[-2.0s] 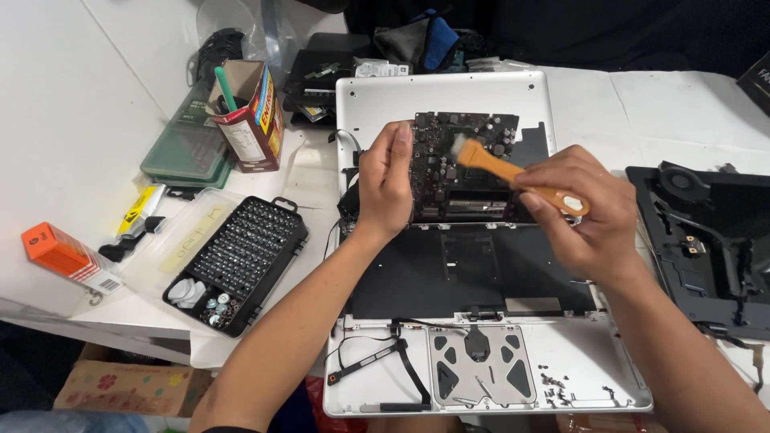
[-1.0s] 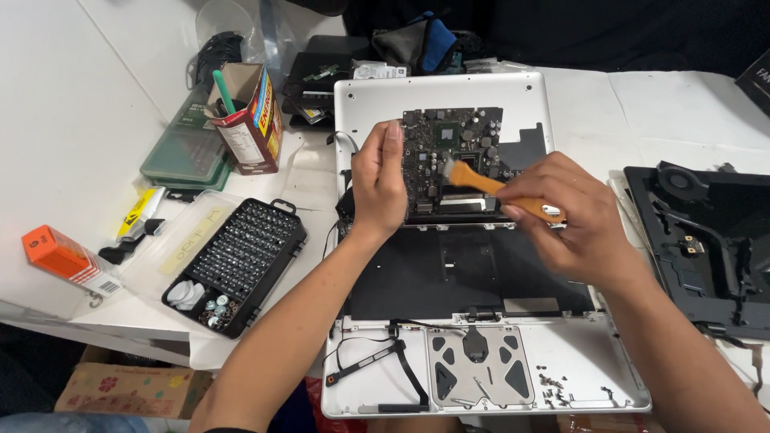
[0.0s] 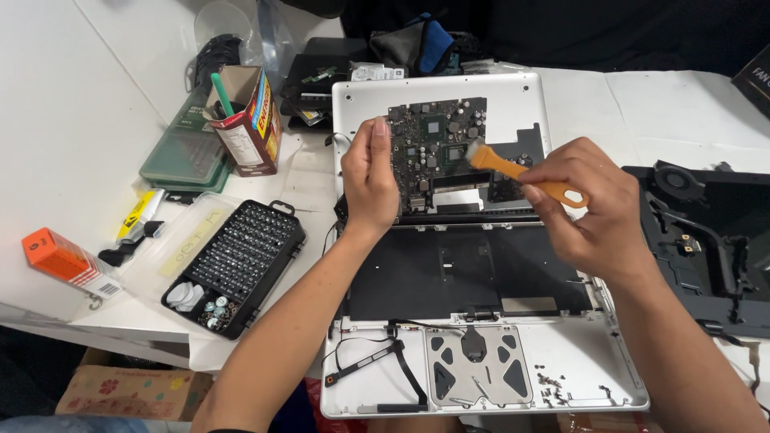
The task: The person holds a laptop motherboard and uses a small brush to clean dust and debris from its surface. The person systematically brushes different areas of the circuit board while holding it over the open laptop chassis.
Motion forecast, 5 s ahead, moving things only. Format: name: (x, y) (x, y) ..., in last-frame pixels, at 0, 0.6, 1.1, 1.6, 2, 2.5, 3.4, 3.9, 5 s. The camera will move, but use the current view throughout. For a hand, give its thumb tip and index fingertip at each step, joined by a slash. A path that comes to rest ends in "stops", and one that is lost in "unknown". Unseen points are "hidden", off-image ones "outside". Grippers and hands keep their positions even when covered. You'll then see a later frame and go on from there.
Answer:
black laptop motherboard: (442, 153) (446, 159) (450, 162) (446, 158) (441, 154) (437, 152) (423, 137) (417, 133) (429, 143)
small orange-handled brush: (525, 174) (515, 168) (537, 153) (544, 163) (538, 162) (537, 170) (535, 176) (571, 151) (583, 138)
left hand: (378, 125)/(389, 156) (389, 129)/(400, 156) (395, 131)/(403, 158) (387, 129)/(397, 155) (381, 126)/(390, 155) (376, 125)/(388, 153) (352, 116)/(366, 145) (346, 113)/(365, 140) (364, 118)/(374, 152)
right hand: (526, 186)/(525, 181) (513, 188)/(514, 172) (534, 163)/(535, 155) (544, 157)/(544, 162) (536, 166)/(536, 160) (537, 168)/(535, 168) (532, 167)/(540, 171) (574, 130)/(575, 144) (589, 120)/(586, 136)

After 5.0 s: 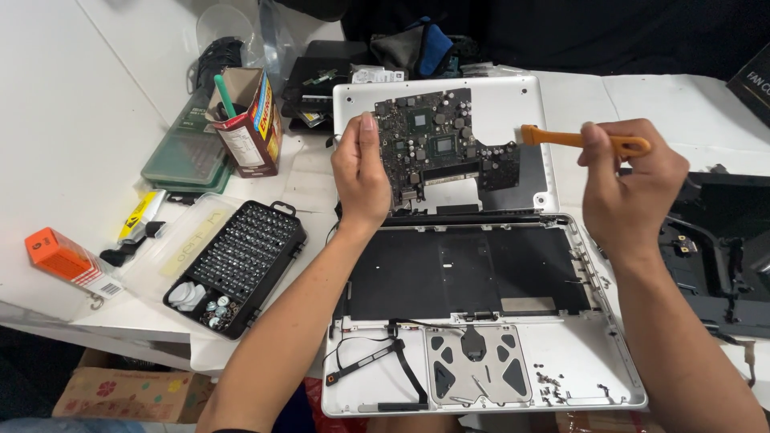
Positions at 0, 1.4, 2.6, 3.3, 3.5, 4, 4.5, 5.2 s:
black laptop motherboard: (431, 146) (449, 165) (452, 165) (448, 163) (446, 159) (454, 165) (465, 175) (463, 176)
small orange-handled brush: (584, 141) (521, 157) (528, 156) (519, 174) (536, 161) (525, 182) (507, 172) (486, 185)
left hand: (366, 120)/(376, 154) (396, 130)/(401, 160) (395, 130)/(401, 160) (391, 131)/(399, 159) (388, 128)/(397, 156) (399, 133)/(414, 152) (417, 143)/(429, 138) (416, 145)/(428, 136)
right hand: (589, 122)/(586, 138) (519, 174)/(522, 159) (530, 174)/(536, 154) (523, 183)/(523, 179) (539, 170)/(539, 163) (530, 195)/(527, 191) (518, 195)/(510, 179) (494, 217)/(483, 189)

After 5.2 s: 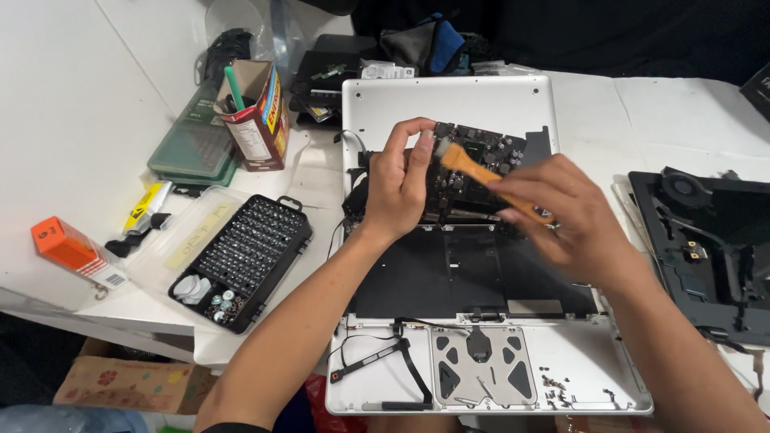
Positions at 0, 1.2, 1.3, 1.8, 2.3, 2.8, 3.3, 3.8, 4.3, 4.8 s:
small orange-handled brush: (494, 183) (495, 198) (495, 198) (488, 205) (491, 198) (520, 176) (518, 176) (509, 176) (513, 176) (497, 196)
right hand: (502, 215)/(492, 187) (503, 223)/(495, 204) (503, 222)/(497, 205) (498, 227)/(490, 208) (503, 215)/(496, 193) (529, 192)/(539, 182) (527, 191)/(534, 182) (520, 196)/(526, 178) (516, 195)/(522, 179) (503, 213)/(501, 204)

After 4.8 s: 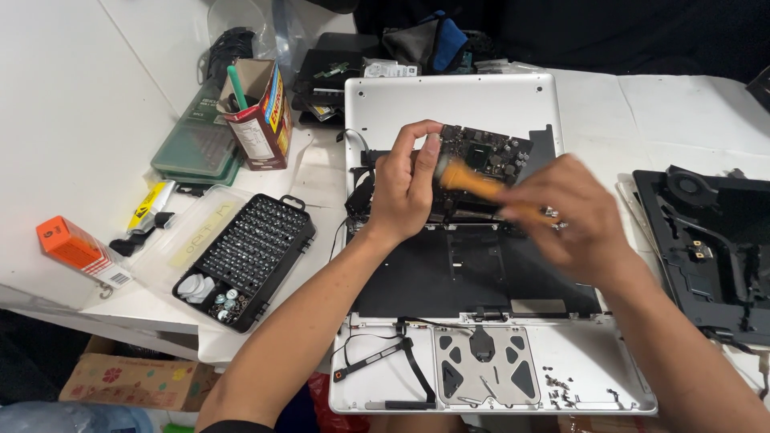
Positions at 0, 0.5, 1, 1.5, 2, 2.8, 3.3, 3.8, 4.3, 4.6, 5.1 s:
black laptop motherboard: (476, 177) (472, 173) (473, 173) (473, 175) (465, 166) (462, 165) (459, 158) (452, 150) (450, 146) (445, 141) (432, 131)
small orange-handled brush: (499, 194) (480, 207) (480, 212) (489, 201) (468, 227) (498, 207) (519, 190) (548, 172) (555, 165) (560, 165) (548, 172)
left hand: (433, 144)/(443, 133) (424, 139)/(434, 131) (424, 139)/(435, 131) (428, 142)/(440, 132) (415, 133)/(427, 125) (413, 131)/(425, 125) (406, 127)/(416, 118) (393, 120)/(404, 113) (391, 118)/(402, 110) (383, 117)/(395, 110) (365, 109)/(377, 102)
right hand: (505, 211)/(504, 202) (487, 224)/(481, 210) (486, 231)/(480, 219) (497, 220)/(492, 206) (477, 247)/(475, 236) (507, 218)/(508, 222) (529, 199)/(535, 203) (552, 169)/(567, 177) (559, 160)/(573, 170) (566, 156)/(580, 170) (548, 168)/(564, 177)

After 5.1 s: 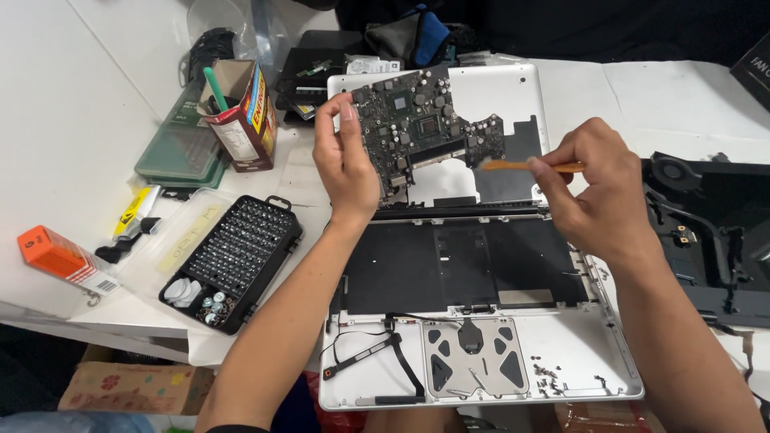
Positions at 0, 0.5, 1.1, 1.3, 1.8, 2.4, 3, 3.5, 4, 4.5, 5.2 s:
black laptop motherboard: (414, 129) (418, 130) (417, 129) (416, 128) (426, 137) (438, 149) (444, 153) (449, 156) (446, 157) (456, 165) (460, 173)
small orange-handled brush: (533, 166) (547, 149) (564, 134) (559, 140) (577, 139) (535, 164) (492, 185) (511, 159) (489, 187) (491, 178) (486, 185)
left hand: (345, 109)/(357, 101) (347, 111)/(360, 101) (346, 111)/(360, 102) (345, 110)/(357, 102) (358, 115)/(371, 107) (377, 122)/(390, 113) (386, 125)/(398, 117) (391, 128)/(403, 119) (393, 128)/(404, 121) (406, 136)/(418, 127) (415, 141)/(427, 131)
right hand: (532, 162)/(549, 170) (552, 142)/(573, 153) (572, 123)/(590, 138) (566, 129)/(582, 144) (583, 122)/(606, 140) (539, 158)/(555, 167) (501, 196)/(497, 182) (529, 173)/(522, 155) (501, 199)/(490, 187) (501, 190)/(490, 175) (501, 198)/(486, 180)

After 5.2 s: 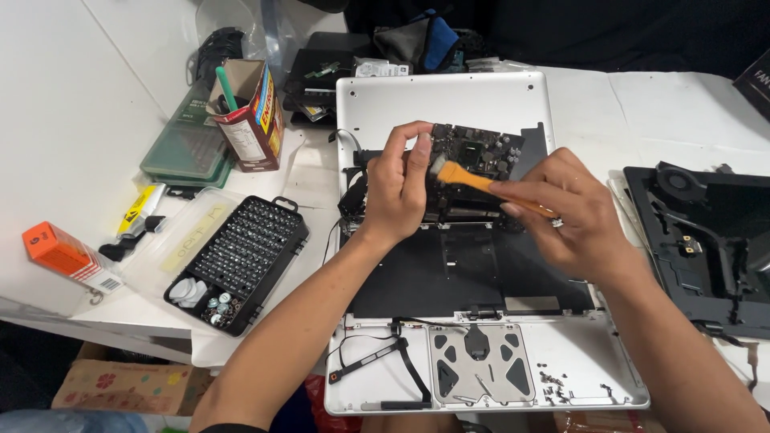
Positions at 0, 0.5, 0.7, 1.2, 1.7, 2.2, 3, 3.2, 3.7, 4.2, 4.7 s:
black laptop motherboard: (468, 176) (462, 164) (459, 160) (454, 155) (450, 153) (446, 147) (440, 143) (437, 139) (428, 131) (416, 123) (416, 123)
small orange-handled brush: (494, 189) (547, 147) (548, 157) (526, 164) (523, 173) (541, 152) (543, 167) (542, 173) (565, 148) (551, 157) (528, 174)
left hand: (424, 143)/(436, 133) (409, 133)/(420, 122) (403, 131)/(414, 122) (395, 127)/(405, 119) (393, 125)/(404, 116) (384, 122)/(396, 114) (377, 119)/(390, 113) (372, 116)/(385, 109) (359, 112)/(370, 104) (342, 105)/(354, 96) (342, 105)/(353, 96)
right hand: (508, 202)/(494, 184) (558, 159)/(553, 143) (552, 166)/(549, 155) (532, 182)/(528, 164) (528, 183)/(520, 173) (545, 164)/(545, 152) (542, 170)/(541, 168) (539, 173)/(542, 176) (568, 143)/(565, 145) (551, 155)/(551, 155) (528, 173)/(527, 168)

